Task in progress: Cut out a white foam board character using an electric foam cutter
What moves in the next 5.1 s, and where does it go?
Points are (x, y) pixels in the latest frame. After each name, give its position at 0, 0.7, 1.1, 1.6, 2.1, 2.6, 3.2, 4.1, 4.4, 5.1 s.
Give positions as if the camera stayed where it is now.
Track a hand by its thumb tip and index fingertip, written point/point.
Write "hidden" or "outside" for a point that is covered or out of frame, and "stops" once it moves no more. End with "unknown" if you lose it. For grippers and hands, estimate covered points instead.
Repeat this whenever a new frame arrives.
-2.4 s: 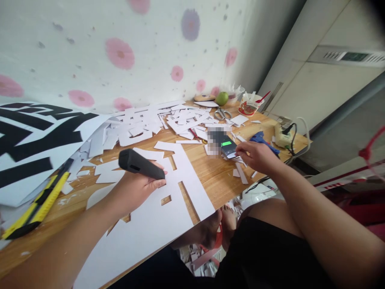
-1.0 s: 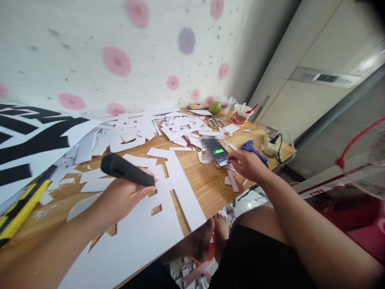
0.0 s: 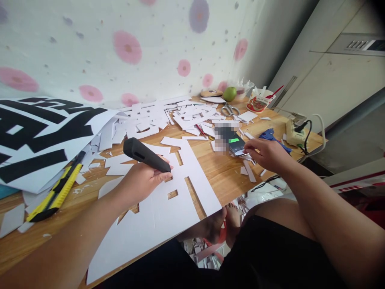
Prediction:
black handheld cutter: (147, 156) (149, 159) (148, 158) (144, 154) (147, 157) (147, 157) (156, 162) (148, 157) (150, 158) (144, 154)

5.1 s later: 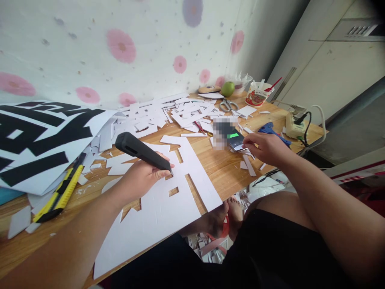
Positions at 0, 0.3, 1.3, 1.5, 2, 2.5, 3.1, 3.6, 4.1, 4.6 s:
black handheld cutter: (143, 153) (146, 154) (150, 160) (141, 151) (146, 154) (151, 156) (146, 156) (148, 156) (147, 156) (151, 158)

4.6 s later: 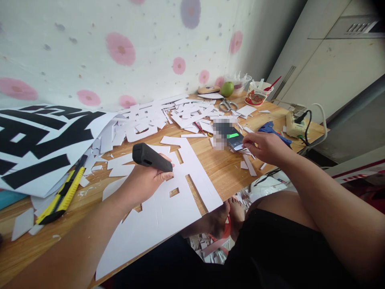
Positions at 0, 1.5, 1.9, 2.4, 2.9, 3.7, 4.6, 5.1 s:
black handheld cutter: (152, 159) (158, 163) (144, 152) (149, 156) (157, 162) (150, 159) (153, 164) (143, 172)
left hand: (172, 171)/(173, 167) (174, 172)/(173, 169) (171, 168)/(172, 166) (171, 170)/(171, 166) (174, 172)/(174, 169) (173, 172)/(172, 167) (173, 174)/(174, 170) (169, 178)/(177, 171)

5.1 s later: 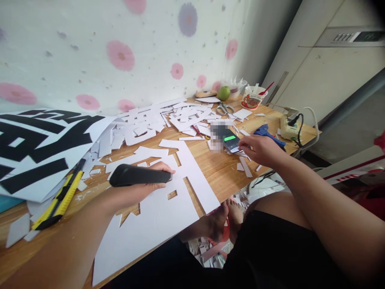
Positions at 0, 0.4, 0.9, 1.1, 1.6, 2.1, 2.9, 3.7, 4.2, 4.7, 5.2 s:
black handheld cutter: (140, 176) (135, 171) (129, 165) (131, 168) (137, 169) (139, 168) (142, 166) (147, 166) (142, 160) (144, 164) (144, 167)

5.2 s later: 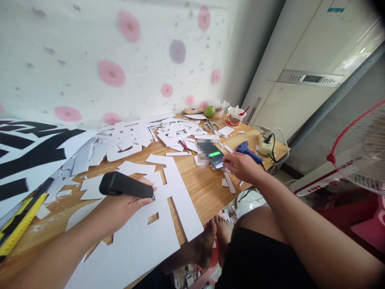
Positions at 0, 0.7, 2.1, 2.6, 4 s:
black handheld cutter: (126, 186) (135, 189) (124, 192) (117, 189) (128, 181)
left hand: (153, 194)/(154, 191) (154, 198)/(156, 193) (150, 201)/(154, 195) (151, 197)/(156, 191) (153, 196)/(154, 190)

